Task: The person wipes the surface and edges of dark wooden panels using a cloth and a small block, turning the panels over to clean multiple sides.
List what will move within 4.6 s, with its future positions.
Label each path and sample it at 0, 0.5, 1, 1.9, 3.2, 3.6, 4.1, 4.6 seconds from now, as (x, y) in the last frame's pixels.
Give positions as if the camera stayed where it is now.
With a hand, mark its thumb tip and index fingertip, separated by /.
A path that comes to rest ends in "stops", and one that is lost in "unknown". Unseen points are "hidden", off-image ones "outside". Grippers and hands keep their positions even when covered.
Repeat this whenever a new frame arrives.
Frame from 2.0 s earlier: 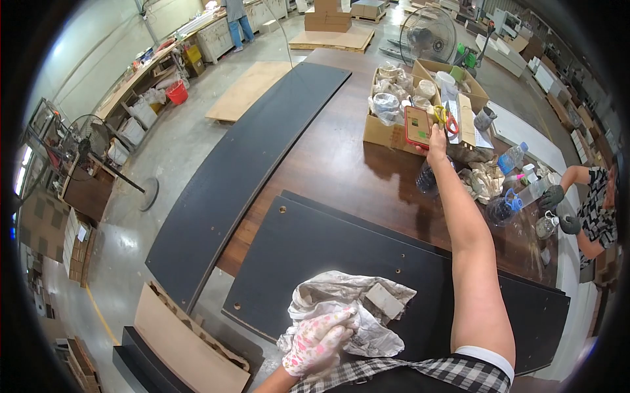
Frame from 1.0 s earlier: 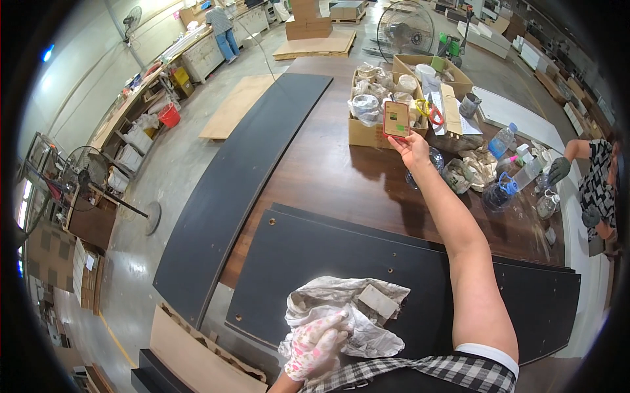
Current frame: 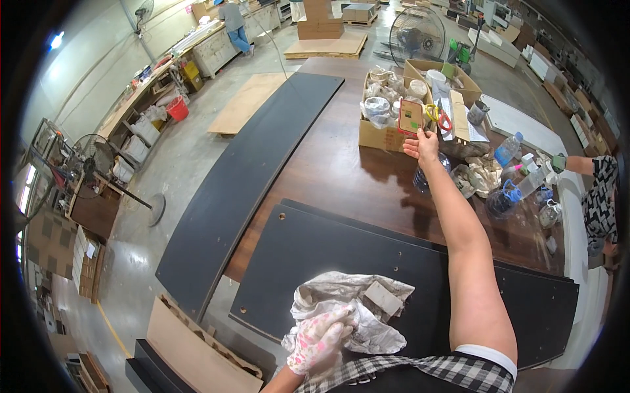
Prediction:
left hand: (337, 323)/(349, 306) (248, 286)/(263, 271) (233, 286)/(245, 267) (189, 344)/(172, 321) (295, 384)/(283, 374) outside/(313, 389) (328, 392)/(331, 386) (345, 392)/(347, 385)
right hand: (419, 128)/(420, 129) (395, 295)/(386, 290) (342, 349)/(340, 349) (367, 323)/(378, 304) (331, 385)/(332, 372) (316, 392)/(322, 387) (328, 379)/(320, 374) (334, 376)/(325, 370)

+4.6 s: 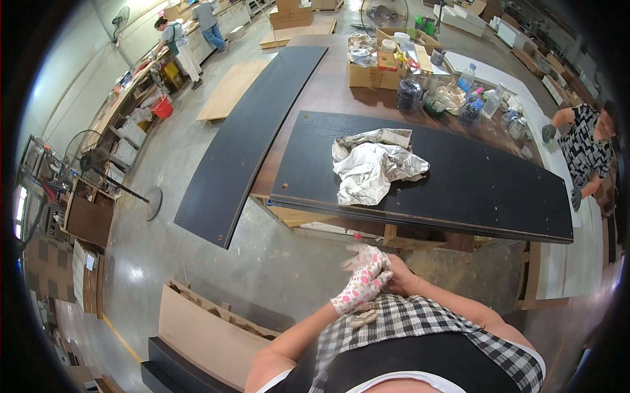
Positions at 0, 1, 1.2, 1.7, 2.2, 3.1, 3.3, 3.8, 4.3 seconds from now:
left hand: (387, 275)/(386, 267) (389, 289)/(388, 294) (388, 293)/(387, 294) (381, 305)/(378, 304) (366, 261)/(364, 255) (372, 302)/(363, 302) (369, 292)/(361, 287) (368, 282)/(363, 287) (418, 289)/(411, 288)
right hand: (372, 260)/(361, 258) (368, 259)/(355, 251) (354, 254)/(330, 262) (356, 246)/(328, 257) (333, 246)/(318, 248) (314, 225)/(273, 225) (294, 251)/(272, 239) (320, 240)/(314, 235) (354, 223)/(334, 214)

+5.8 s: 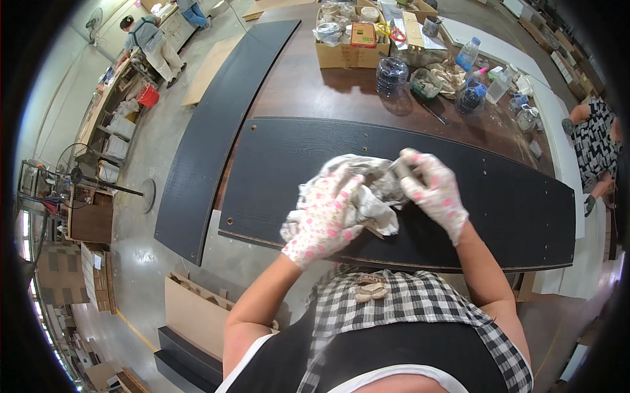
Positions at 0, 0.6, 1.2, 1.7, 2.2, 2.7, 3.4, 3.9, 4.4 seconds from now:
stained white cloth: (354, 195) (370, 160) (322, 162) (283, 195) (326, 222) (327, 214) (322, 213) (321, 214) (316, 213)
small gray sanding block: (404, 171) (474, 158) (437, 135) (241, 125) (192, 198) (225, 121) (243, 117) (274, 116) (304, 116)
left hand: (362, 222)/(356, 179) (374, 179)/(377, 159) (331, 184)/(319, 153) (268, 217)/(265, 197) (332, 226)/(339, 198) (324, 230)/(330, 201) (315, 229)/(327, 199) (309, 232)/(324, 199) (302, 231)/(319, 197)
right hand: (406, 179)/(404, 155) (478, 160)/(480, 146) (446, 137)/(442, 117) (278, 123)/(268, 111) (228, 203)/(214, 198) (244, 122)/(240, 125) (260, 126)/(257, 122) (292, 131)/(291, 124) (314, 135)/(317, 128)

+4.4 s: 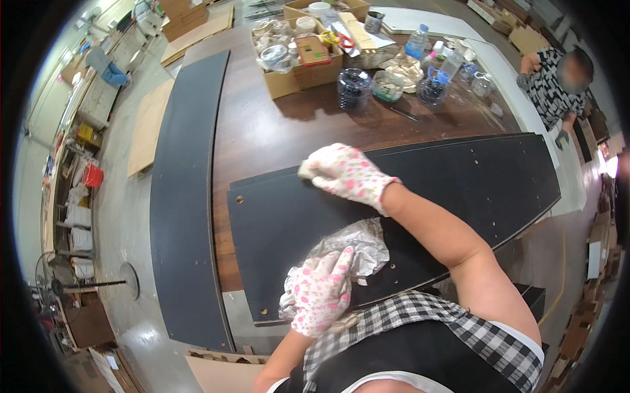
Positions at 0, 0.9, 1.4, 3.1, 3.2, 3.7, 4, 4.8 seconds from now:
stained white cloth: (345, 260) (379, 254) (459, 211) (453, 199) (465, 201) (355, 258) (349, 267) (385, 261)
small gray sanding block: (308, 171) (452, 142) (509, 136) (535, 138) (520, 135) (329, 168) (202, 201) (458, 160)
left hand: (343, 285)/(351, 249) (363, 271)/(373, 236) (451, 228)/(463, 202) (444, 216)/(453, 197) (458, 218)/(468, 199) (355, 281)/(358, 255) (359, 282)/(356, 256) (384, 290)/(378, 267)
right hand: (315, 183)/(314, 174) (455, 147)/(450, 143) (512, 143)/(508, 138) (535, 138)/(535, 138) (523, 139)/(521, 136) (339, 175)/(332, 169) (208, 205)/(210, 198) (470, 171)/(461, 161)

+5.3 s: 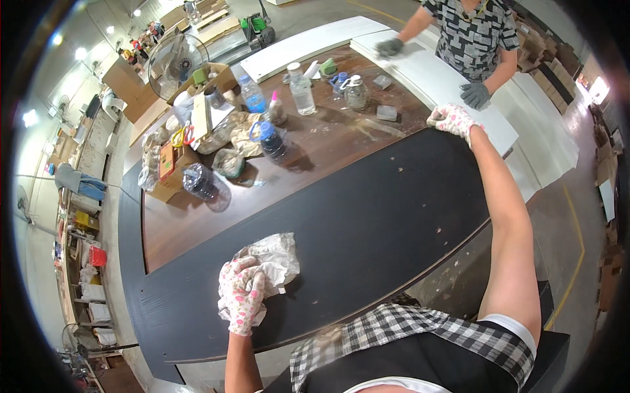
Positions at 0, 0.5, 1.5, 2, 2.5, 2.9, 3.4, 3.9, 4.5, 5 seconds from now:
stained white cloth: (266, 267) (354, 179) (222, 233) (131, 273) (256, 215) (296, 195) (391, 150) (475, 215) (466, 212) (470, 210)
small gray sanding block: (432, 121) (484, 162) (499, 171) (491, 184) (349, 213) (448, 180) (530, 148) (528, 185) (451, 110) (518, 202)
left hand: (260, 276)/(259, 273) (350, 180)/(344, 162) (220, 232)/(216, 229) (124, 269)/(125, 268) (286, 219)/(286, 201) (321, 194)/(323, 175) (427, 158)/(429, 145) (489, 229)/(503, 214) (469, 214)/(476, 202) (469, 207)/(476, 198)
right hand: (437, 125)/(433, 121) (487, 164)/(486, 147) (501, 173)/(504, 158) (490, 191)/(494, 174) (387, 226)/(374, 210) (489, 206)/(487, 186) (534, 160)/(537, 138) (529, 193)/(530, 181) (458, 118)/(455, 110) (520, 206)/(518, 196)

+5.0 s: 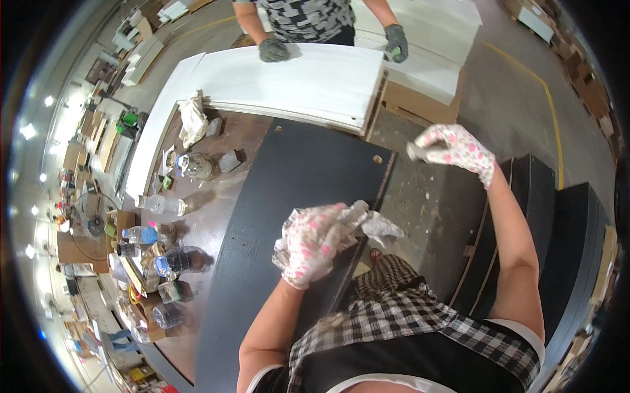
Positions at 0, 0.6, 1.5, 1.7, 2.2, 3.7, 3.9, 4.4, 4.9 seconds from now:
stained white cloth: (340, 231) (348, 294) (339, 371) outside outside outside stops
small gray sanding block: (418, 151) (391, 182) (331, 319) (342, 294) (301, 359) outside outside outside outside
left hand: (337, 228)/(342, 209) (337, 288)/(346, 274) (336, 371)/(342, 359) outside/(329, 385) outside outside outside outside outside
right hand: (422, 156)/(415, 143) (397, 198)/(396, 182) (348, 313)/(345, 303) (347, 306)/(347, 299) (307, 365)/(308, 362) outside outside outside outside

